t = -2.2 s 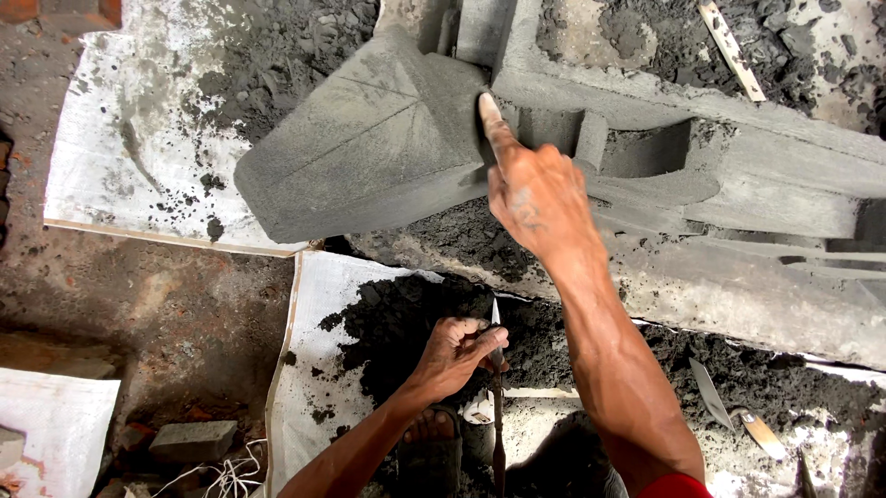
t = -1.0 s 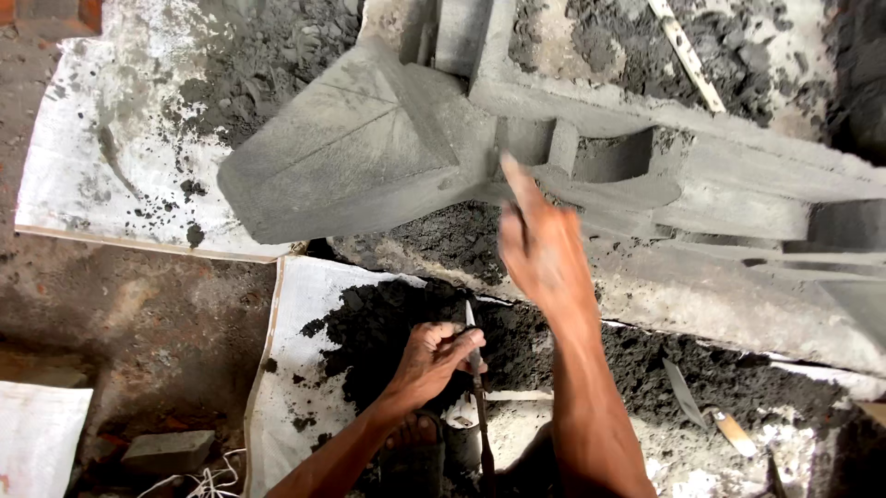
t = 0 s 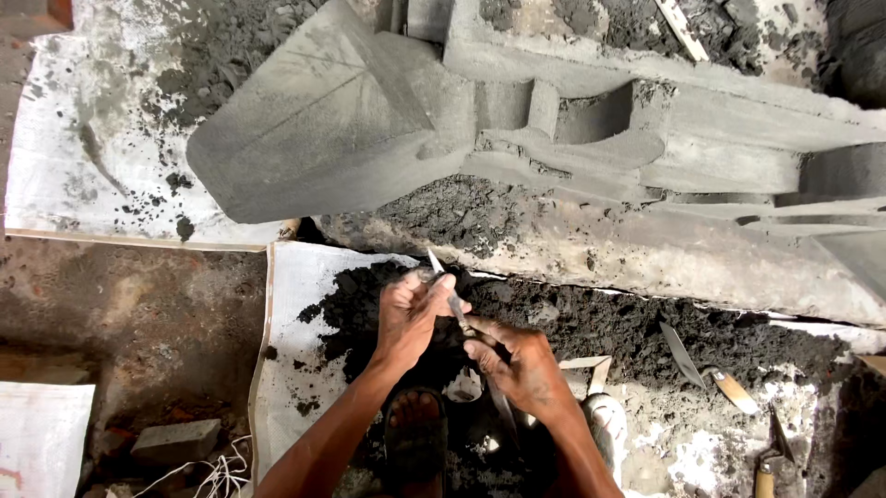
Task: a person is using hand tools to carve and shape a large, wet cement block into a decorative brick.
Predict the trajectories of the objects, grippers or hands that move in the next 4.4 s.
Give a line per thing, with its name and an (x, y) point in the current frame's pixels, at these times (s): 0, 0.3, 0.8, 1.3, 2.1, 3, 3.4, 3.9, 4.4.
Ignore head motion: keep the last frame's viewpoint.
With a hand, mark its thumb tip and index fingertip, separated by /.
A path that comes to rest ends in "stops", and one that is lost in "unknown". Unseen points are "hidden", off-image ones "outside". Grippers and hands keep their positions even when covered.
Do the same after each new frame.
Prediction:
double-ended metal sculpting knife: (475, 343) (509, 370) (513, 334) (546, 287) outside (581, 5) (600, 5) outside outside
left hand: (450, 281)/(454, 289) (431, 266)/(437, 266) (453, 245)/(467, 248) (504, 247)/(505, 249) (474, 294)/(474, 320) (478, 300)/(475, 318) (479, 302)/(480, 321) stops
right hand: (464, 351)/(466, 312) (504, 375)/(489, 370) (506, 331)/(503, 297) (561, 309)/(544, 269) (537, 1)/(539, 21) (552, 4)/(563, 23) (565, 3)/(581, 18) outside/(606, 24) outside/(664, 74)

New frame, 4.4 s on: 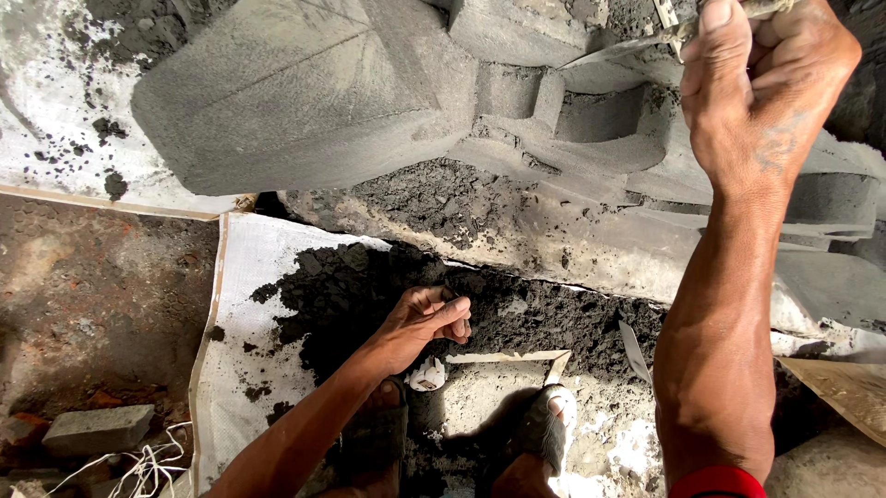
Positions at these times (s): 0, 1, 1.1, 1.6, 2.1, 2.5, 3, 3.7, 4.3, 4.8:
double-ended metal sculpting knife: (741, 14) outside outside (588, 381) (639, 261) (638, 245) (630, 238) (601, 234) (617, 232) (597, 229)
left hand: (466, 306)/(463, 321) (480, 311)/(477, 331) (491, 311)/(497, 323) (538, 300)/(539, 309) (628, 235)/(635, 233) (640, 222)/(644, 204) (632, 213)/(635, 197) (601, 207)/(596, 191) (614, 205)/(621, 204) (588, 196)/(590, 189)
right hand: outside/(698, 90) (832, 102)/(782, 156) (836, 251)/(777, 254) (591, 388)/(586, 350) (635, 254)/(625, 252) (635, 240)/(638, 217) (633, 234)/(636, 209) (608, 226)/(609, 206) (625, 223)/(618, 216) (601, 230)/(588, 214)

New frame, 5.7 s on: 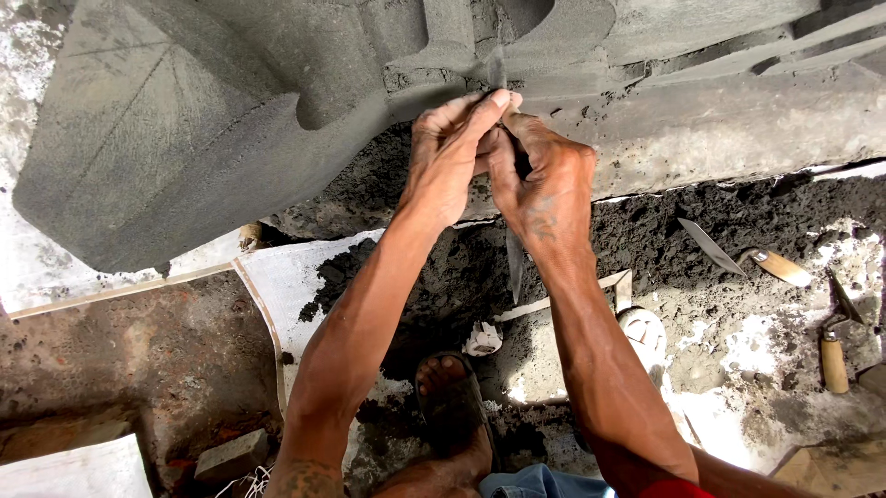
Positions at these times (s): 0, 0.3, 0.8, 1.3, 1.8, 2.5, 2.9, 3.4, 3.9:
double-ended metal sculpting knife: (508, 149) (543, 221) (505, 148) (528, 263) (477, 156) (503, 173) (488, 148) (531, 152) (542, 109)
left hand: (505, 105)/(516, 95) (497, 95)/(522, 110) (501, 102)/(503, 102) (482, 121)/(500, 138) (486, 102)/(491, 96) (514, 124)/(510, 123) (493, 92)/(489, 87) (541, 110)/(549, 108) (556, 62)/(566, 53)
right hand: (501, 134)/(494, 144) (532, 213)/(527, 205) (497, 132)/(489, 121) (519, 249)/(515, 238) (481, 145)/(471, 119) (507, 166)/(499, 144) (490, 136)/(487, 115) (523, 153)/(525, 131) (530, 110)/(540, 73)

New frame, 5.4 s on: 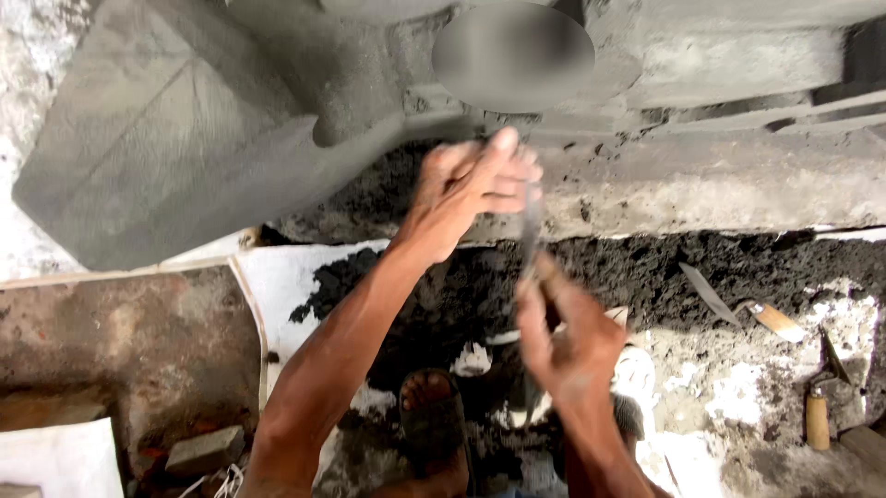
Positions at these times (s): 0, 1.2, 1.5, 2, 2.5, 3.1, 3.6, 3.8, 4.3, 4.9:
double-ended metal sculpting knife: (530, 288) (544, 208) (528, 173) (506, 276) (519, 172) (527, 200) (496, 173) (494, 174) (514, 185) (536, 297)
left hand: (504, 146)/(526, 172) (541, 145)/(551, 159) (537, 132)/(544, 132) (515, 127)/(530, 132) (534, 130)/(540, 129) (526, 146)/(537, 153) (512, 129)/(517, 123) (511, 129)/(514, 126) (534, 132)/(542, 132) (458, 188)/(480, 194)
right hand: (519, 289)/(515, 260) (544, 197)/(555, 170) (530, 164)/(536, 136) (508, 247)/(508, 218) (524, 166)/(525, 139) (531, 204)/(528, 173) (502, 167)/(488, 134) (496, 166)/(489, 132) (516, 173)/(525, 141) (538, 315)/(543, 287)

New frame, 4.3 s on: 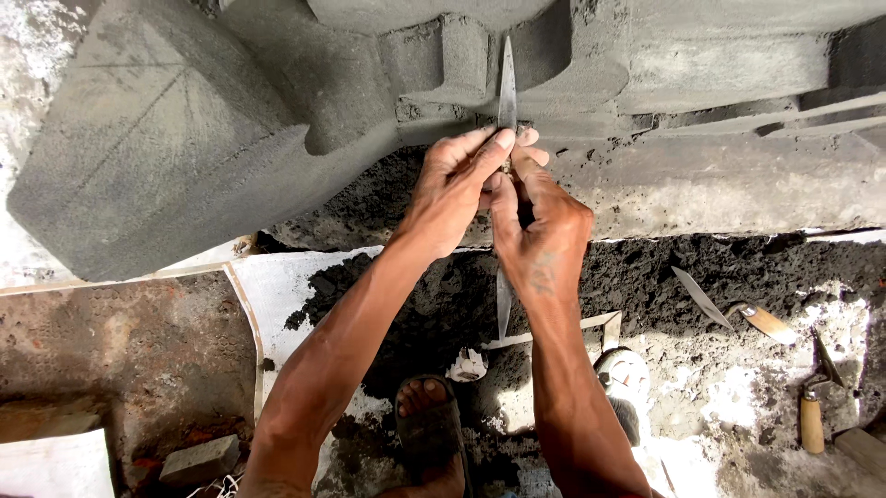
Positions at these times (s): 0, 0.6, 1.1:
double-ended metal sculpting knife: (505, 187) (529, 298) (591, 209)
left hand: (525, 135)/(533, 135) (450, 190)/(473, 196) (465, 236)/(405, 250)
right hand: (507, 175)/(516, 144) (531, 316)/(536, 288) (576, 217)/(596, 211)

